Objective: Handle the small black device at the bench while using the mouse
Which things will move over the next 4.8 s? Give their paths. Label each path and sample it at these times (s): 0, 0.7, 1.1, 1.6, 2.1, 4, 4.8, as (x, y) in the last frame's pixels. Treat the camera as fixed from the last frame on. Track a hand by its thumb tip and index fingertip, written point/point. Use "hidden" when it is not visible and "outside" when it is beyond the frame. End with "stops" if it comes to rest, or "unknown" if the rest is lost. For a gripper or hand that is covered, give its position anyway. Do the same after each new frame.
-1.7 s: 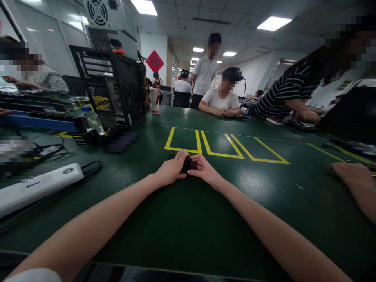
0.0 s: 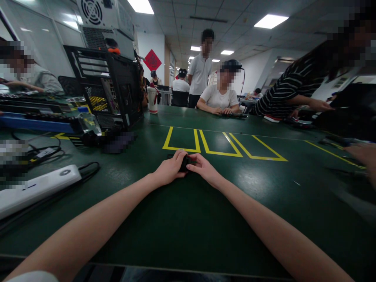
black computer mouse: (184, 163) (183, 163) (183, 163) (183, 163) (176, 159) (75, 226) (54, 210)
left hand: (184, 173)/(188, 155) (184, 173)/(188, 155) (184, 173)/(188, 155) (185, 173)/(187, 155) (184, 166)/(181, 149) (89, 227)/(94, 206) (79, 205)/(80, 189)

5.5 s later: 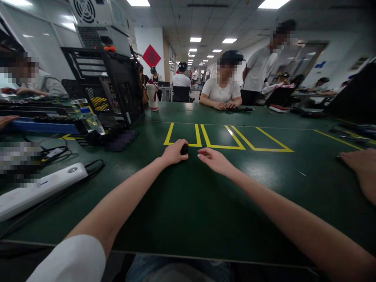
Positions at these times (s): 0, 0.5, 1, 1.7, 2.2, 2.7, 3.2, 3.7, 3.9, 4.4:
black computer mouse: (184, 150) (185, 158) stops
left hand: (189, 156)/(188, 147) (188, 166)/(192, 147) stops
right hand: (199, 157)/(198, 155) (189, 159)/(187, 151) (188, 160)/(186, 150) (188, 158)/(187, 151) (191, 155)/(191, 152) (191, 159)/(192, 153) stops

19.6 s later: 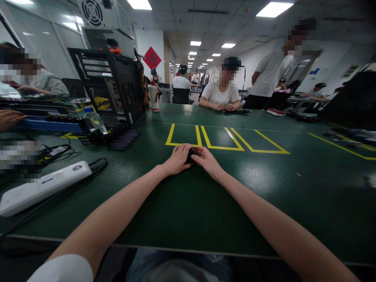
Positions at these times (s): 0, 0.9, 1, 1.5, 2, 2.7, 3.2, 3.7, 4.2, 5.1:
black computer mouse: (191, 156) (190, 156) (190, 155) (192, 155) (190, 147) (189, 218) (141, 249) (54, 214) (51, 209) (167, 151)
left hand: (191, 163)/(195, 148) (191, 163)/(195, 149) (191, 164)/(196, 149) (192, 163)/(195, 148) (196, 153)/(191, 139) (189, 234)/(201, 196) (145, 257)/(160, 243) (67, 213)/(77, 196) (66, 210)/(73, 196) (170, 158)/(172, 149)
right hand: (192, 156)/(193, 149) (192, 158)/(194, 152) (193, 157)/(194, 152) (200, 159)/(195, 150) (200, 156)/(202, 150) (198, 224)/(193, 197) (191, 261)/(193, 217) unknown

